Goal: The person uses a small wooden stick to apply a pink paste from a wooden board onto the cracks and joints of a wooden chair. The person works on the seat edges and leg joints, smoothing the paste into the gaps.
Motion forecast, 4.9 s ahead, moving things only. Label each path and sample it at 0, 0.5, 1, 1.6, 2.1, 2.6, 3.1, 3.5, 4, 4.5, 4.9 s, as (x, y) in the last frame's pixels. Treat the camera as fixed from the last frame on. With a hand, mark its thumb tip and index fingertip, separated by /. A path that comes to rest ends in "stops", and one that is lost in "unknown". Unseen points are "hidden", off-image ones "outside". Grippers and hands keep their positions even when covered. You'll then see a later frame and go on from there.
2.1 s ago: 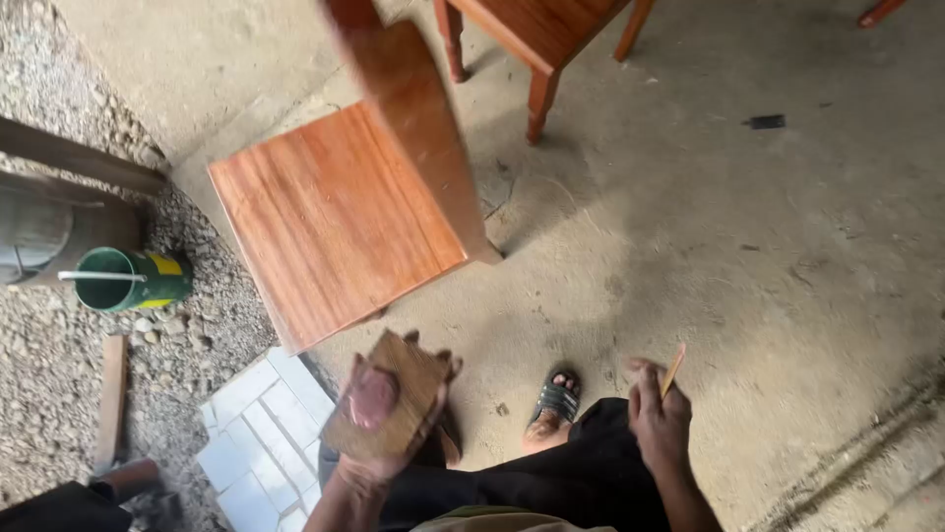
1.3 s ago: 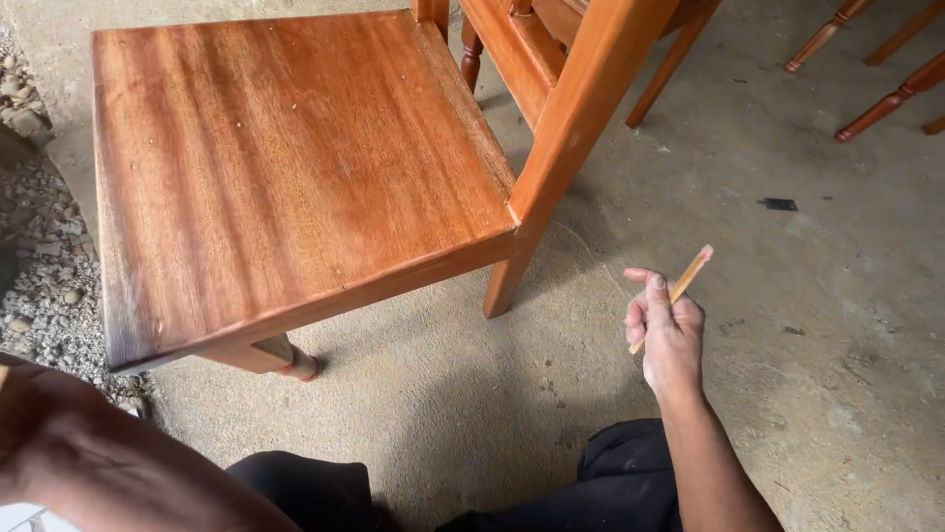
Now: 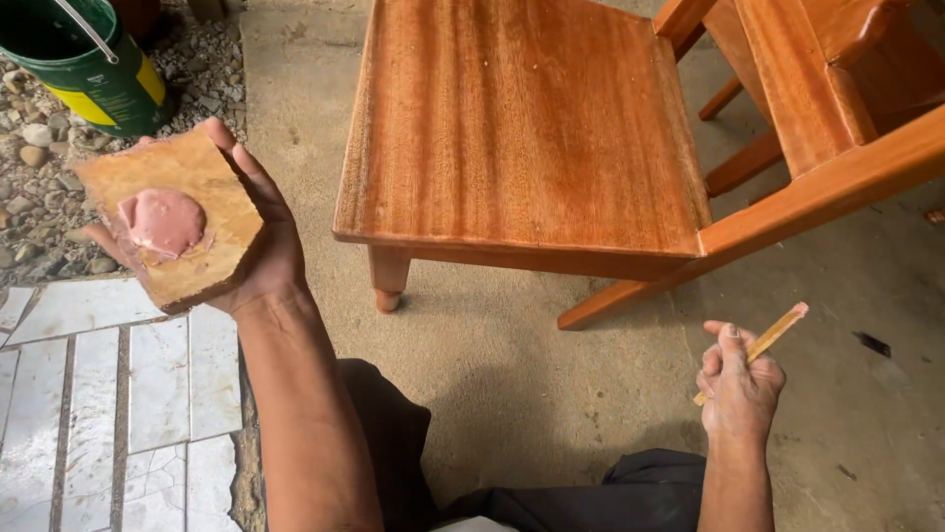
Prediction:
wooden board with pink paste: (171, 217) (357, 210) (388, 150) (384, 137) (372, 128) (376, 133) (376, 135) (376, 134) (373, 137) (378, 138) (384, 139)
small wooden stick: (753, 352) (626, 326) (619, 259) (586, 267) (583, 268) (582, 273) (585, 274) (576, 272) (576, 277) (603, 272) (592, 293)
left hand: (96, 243)/(156, 166) (256, 174)/(355, 103) (299, 110)/(383, 68) (300, 104)/(372, 68) (294, 94)/(365, 68) (299, 95)/(370, 72) (301, 95)/(364, 81) (300, 96)/(366, 75) (297, 95)/(373, 70) (303, 97)/(372, 76) (310, 98)/(382, 85)
right hand: (730, 328)/(710, 329) (637, 339)/(629, 321) (629, 276)/(622, 247) (606, 280)/(597, 250) (606, 283)/(597, 256) (606, 291)/(598, 260) (606, 298)/(603, 268) (596, 290)/(593, 265) (609, 303)/(593, 278) (634, 294)/(624, 261) (608, 316)/(605, 286)

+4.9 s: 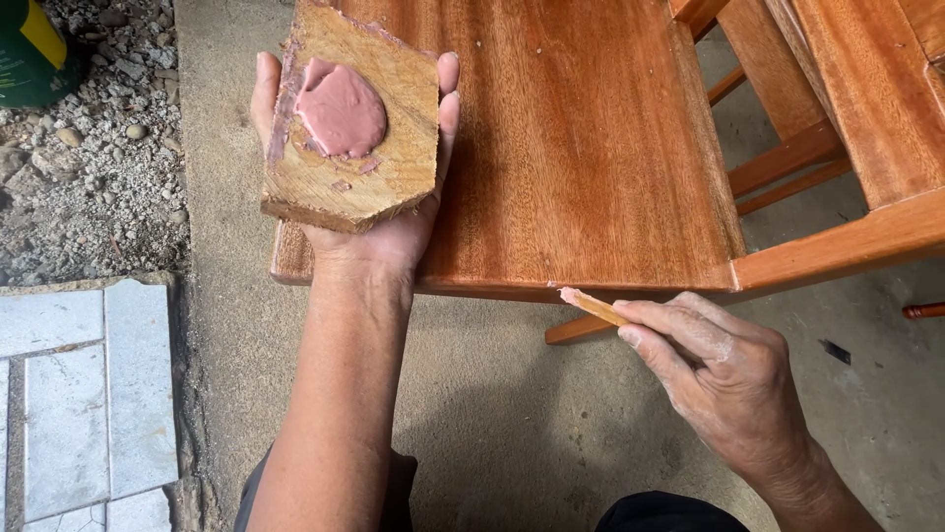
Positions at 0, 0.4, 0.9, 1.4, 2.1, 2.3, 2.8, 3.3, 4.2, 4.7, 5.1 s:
wooden board with pink paste: (353, 120) (351, 120) (351, 118) (355, 117) (345, 123) (346, 121) (342, 123) (341, 121) (342, 117) (331, 112) (332, 118)
small wooden stick: (605, 312) (593, 301) (593, 301) (595, 301) (615, 304) (598, 311) (586, 308) (586, 292) (595, 302) (615, 287) (615, 274)
left hand: (246, 58)/(350, 45) (242, 60)/(344, 44) (245, 58)/(353, 39) (247, 57)/(350, 35) (234, 68)/(345, 43) (233, 65)/(332, 49) (229, 64)/(333, 41) (227, 61)/(326, 48) (225, 61)/(338, 34) (215, 56)/(337, 9) (220, 64)/(330, 36)
right hand: (625, 339)/(621, 303) (619, 329)/(613, 297) (619, 323)/(613, 292) (620, 325)/(614, 294) (638, 333)/(632, 300) (619, 341)/(615, 301) (608, 342)/(601, 299) (608, 322)/(605, 291) (618, 341)/(614, 300) (649, 319)/(644, 284) (633, 299)/(624, 270)

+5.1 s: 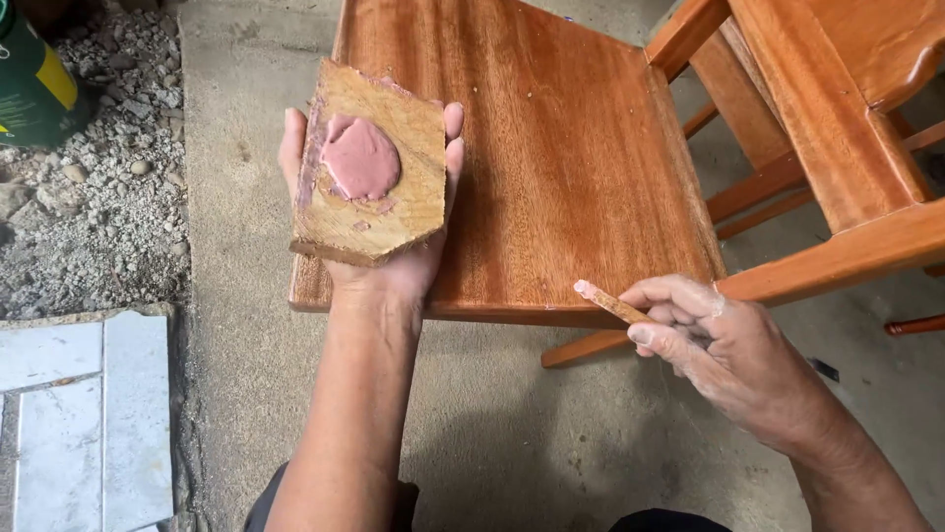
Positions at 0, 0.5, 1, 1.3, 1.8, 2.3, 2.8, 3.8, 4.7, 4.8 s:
wooden board with pink paste: (371, 166) (378, 163) (376, 163) (375, 162) (377, 165) (384, 173) stops
small wooden stick: (620, 309) (595, 316) (575, 318) (577, 324) (588, 331) (583, 325) (581, 326) (591, 314) stops
left hand: (278, 119)/(374, 96) (284, 117)/(372, 98) (281, 118)/(365, 105) (279, 114)/(368, 96) (284, 121)/(374, 103) (288, 125)/(377, 105) (290, 123)/(379, 112) (293, 131)/(379, 118) (299, 131)/(391, 115) (297, 131)/(394, 113)
right hand: (638, 333)/(628, 306) (601, 335)/(604, 304) (592, 360)/(594, 324) (597, 369)/(590, 328) (610, 374)/(604, 327) (600, 365)/(597, 325) (599, 366)/(590, 321) (613, 327)/(604, 303) (627, 323)/(623, 301) (622, 323)/(617, 299)

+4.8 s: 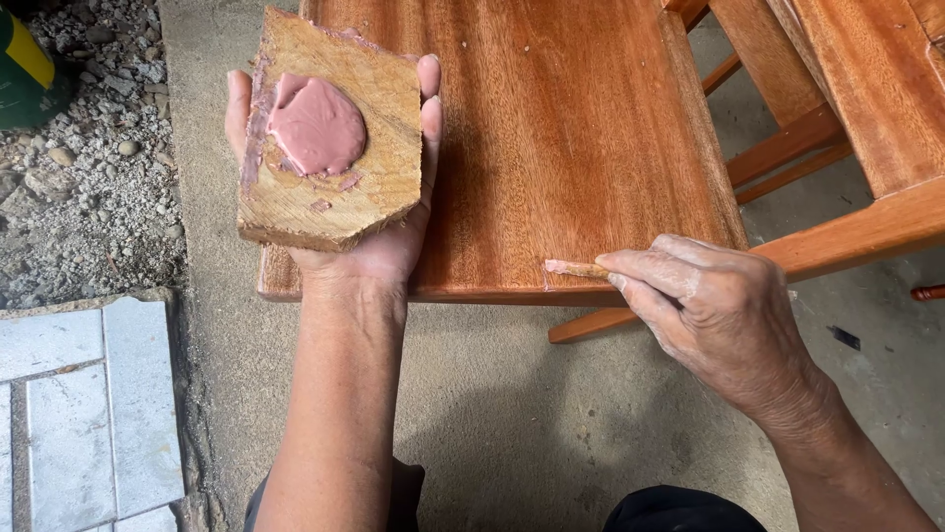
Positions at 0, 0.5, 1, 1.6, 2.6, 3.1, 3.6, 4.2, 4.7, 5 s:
small wooden stick: (591, 270) (587, 309) (607, 307) (594, 303) (591, 295) (588, 294) (582, 293) (592, 293) stops
left hand: (217, 79)/(332, 49) (208, 83)/(295, 69) (216, 82)/(309, 50) (212, 81)/(307, 60) (218, 82)/(319, 68) (217, 88)/(309, 67) (216, 82)/(319, 60) (209, 86)/(309, 64) (216, 92)/(324, 63) (214, 96)/(296, 85)
right hand: (619, 284)/(612, 257) (609, 325)/(599, 295) (616, 327)/(611, 301) (618, 330)/(610, 302) (618, 303)/(607, 286) (616, 301)/(606, 288) (605, 301)/(597, 283) (619, 300)/(612, 289) stops

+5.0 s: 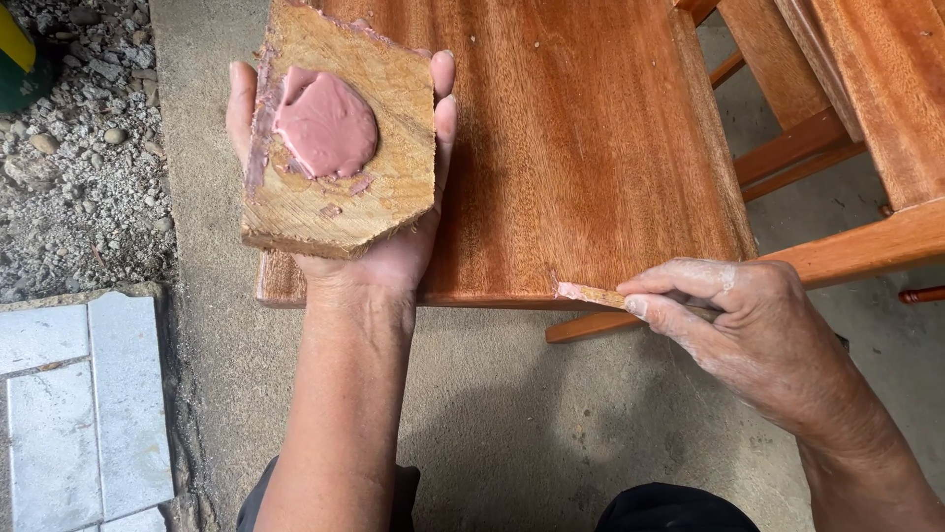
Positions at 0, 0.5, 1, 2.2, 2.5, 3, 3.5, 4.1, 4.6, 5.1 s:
small wooden stick: (608, 299) (606, 295) (613, 308) (617, 306) (617, 236) (615, 305) (600, 300) (596, 296) (635, 242) (598, 243)
left hand: (219, 79)/(308, 69) (215, 68)/(323, 60) (222, 69)/(327, 42) (218, 76)/(303, 67) (220, 70)/(311, 56) (211, 60)/(320, 30) (213, 58)/(329, 27) (213, 53)/(335, 18) (224, 51)/(326, 40) (207, 62)/(330, 20)
right hand: (633, 308)/(629, 294) (637, 306)/(627, 290) (645, 322)/(636, 303) (659, 320)/(648, 306) (607, 263)/(615, 229) (646, 351)/(644, 300) (622, 342)/(622, 290) (615, 333)/(620, 286) (614, 276)/(632, 230) (561, 306)/(607, 237)

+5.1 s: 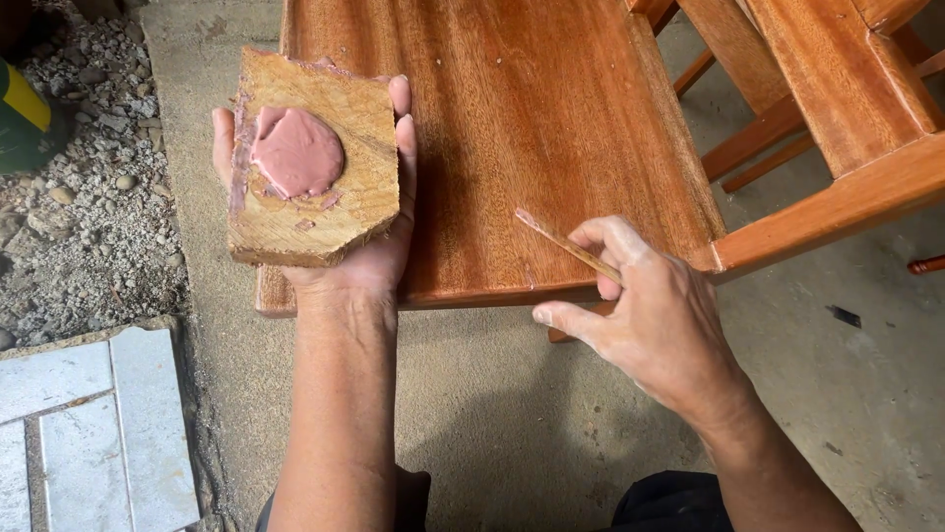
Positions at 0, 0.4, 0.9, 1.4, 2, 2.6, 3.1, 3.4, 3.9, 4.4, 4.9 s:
wooden board with pink paste: (314, 158) (319, 158) (327, 160) (316, 167) (279, 190) (198, 185) (244, 178) (278, 173) (183, 241) (543, 264) (574, 294)
small wooden stick: (571, 248) (562, 245) (592, 255) (596, 245) (613, 343) (661, 309) (628, 324) (615, 322) (618, 315) (643, 403) (601, 434)
left hand: (200, 120)/(302, 75) (209, 124)/(318, 75) (215, 121)/(308, 76) (207, 133)/(306, 78) (219, 211)/(301, 166) (197, 123)/(267, 84) unknown
right hand: (541, 311)/(580, 241) (529, 318)/(568, 234) (558, 293)/(584, 241) (547, 281)/(598, 240) (603, 350)/(609, 323) (666, 322)/(650, 307) (629, 325)/(626, 311) (621, 325)/(616, 312) (626, 317)/(620, 302) (644, 428)/(651, 389) (614, 413)/(561, 400)

